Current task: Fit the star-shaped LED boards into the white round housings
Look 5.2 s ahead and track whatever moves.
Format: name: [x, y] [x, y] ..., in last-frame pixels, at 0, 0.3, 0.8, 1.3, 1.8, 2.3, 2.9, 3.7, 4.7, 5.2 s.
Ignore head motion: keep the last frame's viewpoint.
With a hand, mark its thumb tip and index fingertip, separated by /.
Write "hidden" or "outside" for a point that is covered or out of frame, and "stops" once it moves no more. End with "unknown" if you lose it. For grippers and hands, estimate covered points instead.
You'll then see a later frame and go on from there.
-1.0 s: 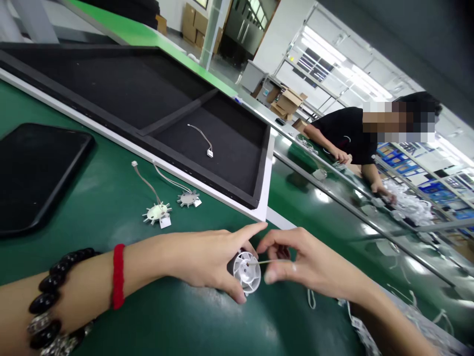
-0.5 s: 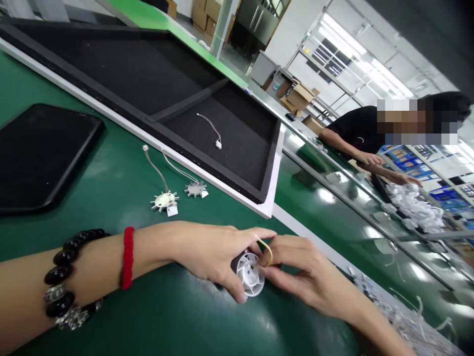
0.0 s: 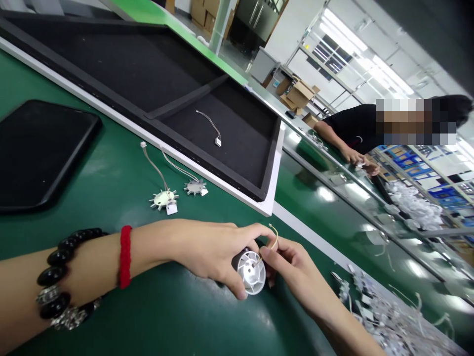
white round housing with yellow wire: [251, 272] [251, 273] [251, 276] [239, 296] [240, 279] [265, 275] stops
star-shaped LED board with wire: [196, 187] [196, 187] [196, 187] [192, 192] [266, 214] [310, 272] [311, 289] [295, 257] [306, 281] [303, 279]
left hand: [246, 304]/[276, 243] [245, 303]/[262, 266] [250, 312]/[263, 265] [241, 329]/[262, 290] [239, 305]/[261, 286] [280, 279]/[300, 270] [291, 287]/[290, 296] [316, 250]/[304, 241] [329, 276]/[298, 270] [328, 276]/[295, 268]
right hand: [257, 244]/[267, 267] [255, 240]/[263, 266] [241, 216]/[241, 222] [196, 198]/[186, 192] [274, 211]/[263, 205] [321, 268]/[298, 259] [318, 288]/[300, 272] [308, 286]/[307, 274] [317, 296]/[313, 303] [307, 295]/[302, 298]

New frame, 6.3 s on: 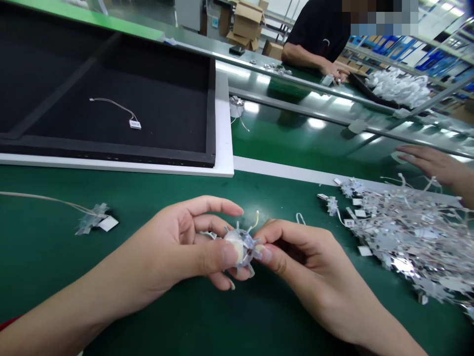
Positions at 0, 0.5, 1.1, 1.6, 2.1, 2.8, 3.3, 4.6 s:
white round housing with yellow wire: [210, 237] [210, 237] [210, 237] [215, 237] [213, 237] [214, 238] [215, 238] [217, 231]
star-shaped LED board with wire: [241, 248] [241, 250] [259, 217] [240, 234] [222, 235] [220, 236] [218, 236] [217, 220]
left hand: [252, 245]/[245, 220] [261, 253]/[248, 240] [227, 253]/[220, 202] [229, 259]/[236, 207] [220, 250]/[220, 221] [223, 253]/[222, 223] [221, 253]/[219, 231] [221, 245]/[226, 215]
right hand: [249, 246]/[248, 266] [250, 264]/[246, 264] [266, 220]/[271, 241] [245, 238]/[256, 260] [226, 238]/[246, 251] [221, 237]/[243, 248] [234, 233]/[231, 241] [240, 250]/[231, 218]

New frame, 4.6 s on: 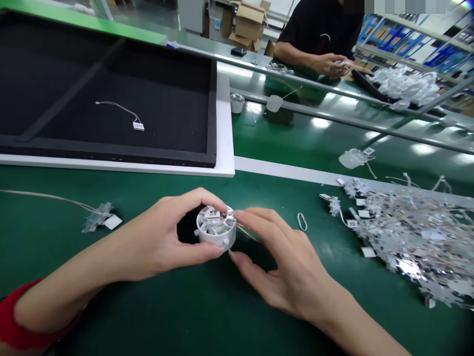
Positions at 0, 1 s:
white round housing with yellow wire: [216, 229] [281, 152]
star-shaped LED board with wire: [217, 220] [284, 141]
left hand: [221, 243]/[226, 215] [206, 215]/[216, 193]
right hand: [240, 249]/[230, 217] [296, 170]/[301, 142]

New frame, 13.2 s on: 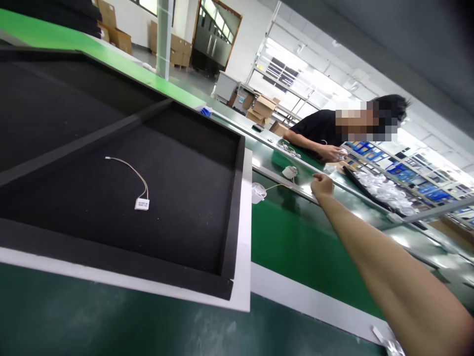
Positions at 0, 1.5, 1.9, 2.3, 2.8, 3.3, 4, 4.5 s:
white round housing with yellow wire: hidden [309, 203] [274, 196] [270, 201] [319, 254] hidden hidden hidden
white round housing with yellow wire: [257, 193] [257, 193] [257, 193] [256, 195] [287, 231] outside outside outside
right hand: [310, 176]/[315, 175] [311, 205]/[311, 204] [271, 182]/[269, 182] [272, 195]/[271, 193] [312, 230]/[312, 235] unknown

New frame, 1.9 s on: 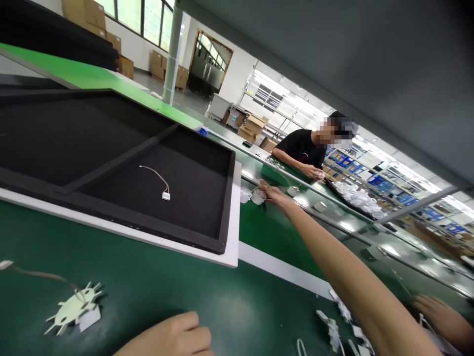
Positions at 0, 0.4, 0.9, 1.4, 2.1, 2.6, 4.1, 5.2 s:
white round housing with yellow wire: [258, 197] [254, 200] [284, 229] outside outside outside outside outside
white round housing with yellow wire: [245, 196] [245, 197] [266, 219] [215, 330] [211, 321] [211, 321] [204, 332] hidden
star-shaped LED board with wire: [74, 309] [74, 309] [74, 309] [74, 309] [74, 309] [74, 309] [74, 309] [88, 304]
right hand: [256, 187]/[256, 188] [256, 196]/[256, 195] [282, 216]/[283, 221] [248, 355]/[235, 340] outside outside [251, 351]/[239, 343] [101, 299]/[121, 305]

